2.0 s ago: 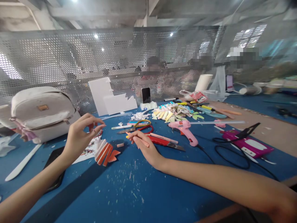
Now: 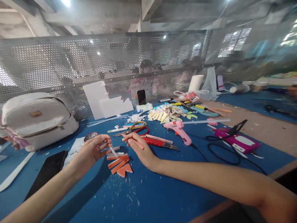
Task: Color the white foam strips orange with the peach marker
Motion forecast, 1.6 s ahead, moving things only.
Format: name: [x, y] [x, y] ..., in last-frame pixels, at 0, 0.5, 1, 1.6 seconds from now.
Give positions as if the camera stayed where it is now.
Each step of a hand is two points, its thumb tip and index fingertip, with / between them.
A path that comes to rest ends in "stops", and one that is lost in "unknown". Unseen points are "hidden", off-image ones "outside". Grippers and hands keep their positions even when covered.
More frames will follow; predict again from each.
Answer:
orange and white foam fishbone keychain: [118, 162] [122, 195] [126, 185] [123, 181]
left hand: [107, 134]/[110, 137] [112, 145]/[114, 153] [115, 146]/[118, 149] [105, 152]/[112, 151]
right hand: [129, 139]/[125, 141] [130, 137]/[127, 141] [130, 136]/[127, 140] [128, 137]/[123, 135]

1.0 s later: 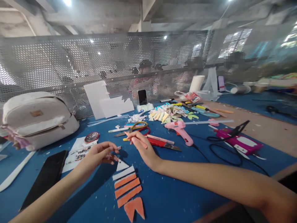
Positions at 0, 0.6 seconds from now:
left hand: [116, 146]/[119, 149] [107, 152]/[113, 152]
right hand: [132, 137]/[128, 141] [130, 137]/[124, 135]

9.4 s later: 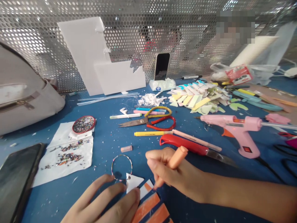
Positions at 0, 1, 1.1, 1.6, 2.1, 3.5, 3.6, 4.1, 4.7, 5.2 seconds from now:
left hand: [121, 208]/[137, 202] [124, 209]/[137, 200] [124, 209]/[137, 200] [124, 210]/[138, 201] [125, 210]/[139, 199] stops
right hand: [142, 169]/[163, 175] [142, 166]/[163, 175] [142, 167]/[164, 177] [142, 164]/[163, 173] [142, 167]/[165, 177] [142, 166]/[164, 175] [142, 165]/[164, 174] [142, 165]/[163, 174] [143, 163]/[162, 172] [143, 161]/[163, 172]

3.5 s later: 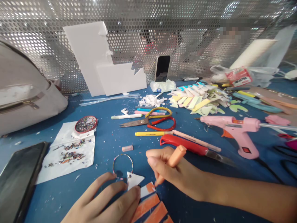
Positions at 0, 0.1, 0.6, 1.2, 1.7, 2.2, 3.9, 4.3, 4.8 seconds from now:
left hand: [127, 202]/[139, 194] [127, 203]/[138, 195] [126, 206]/[138, 197] [128, 205]/[139, 196] [127, 204]/[139, 196] [139, 221]/[141, 189] [126, 209]/[138, 198] unknown

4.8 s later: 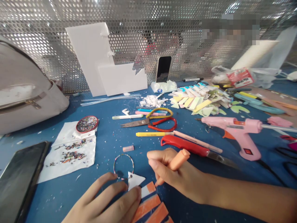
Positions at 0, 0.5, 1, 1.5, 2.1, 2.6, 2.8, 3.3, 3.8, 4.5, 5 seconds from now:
peach marker: [173, 165] [172, 172] [171, 171] [171, 171] [171, 170] [171, 170] [171, 171] [172, 171] [171, 174] [171, 173] [172, 171]
left hand: [128, 207]/[139, 198] [128, 205]/[140, 198] [140, 220]/[144, 191] [130, 203]/[139, 196] [129, 203]/[140, 197] [128, 206]/[139, 197] [129, 202]/[139, 196] [127, 205]/[138, 198] [130, 203]/[139, 197] stops
right hand: [145, 163]/[166, 172] [144, 178]/[161, 176] [141, 181]/[162, 177] [142, 181]/[161, 177] [143, 179]/[162, 179] [142, 179]/[162, 179] [142, 180]/[162, 178] [143, 180]/[161, 179] [143, 179]/[162, 179] [143, 181]/[162, 179] [142, 182]/[163, 180]

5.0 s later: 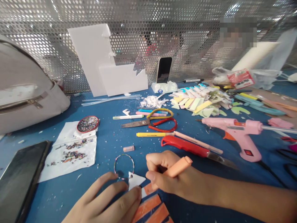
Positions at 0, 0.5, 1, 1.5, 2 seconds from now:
right hand: [142, 182]/[163, 180] [142, 179]/[163, 178] [142, 177]/[164, 177] [143, 176]/[164, 178] [143, 173]/[164, 177]

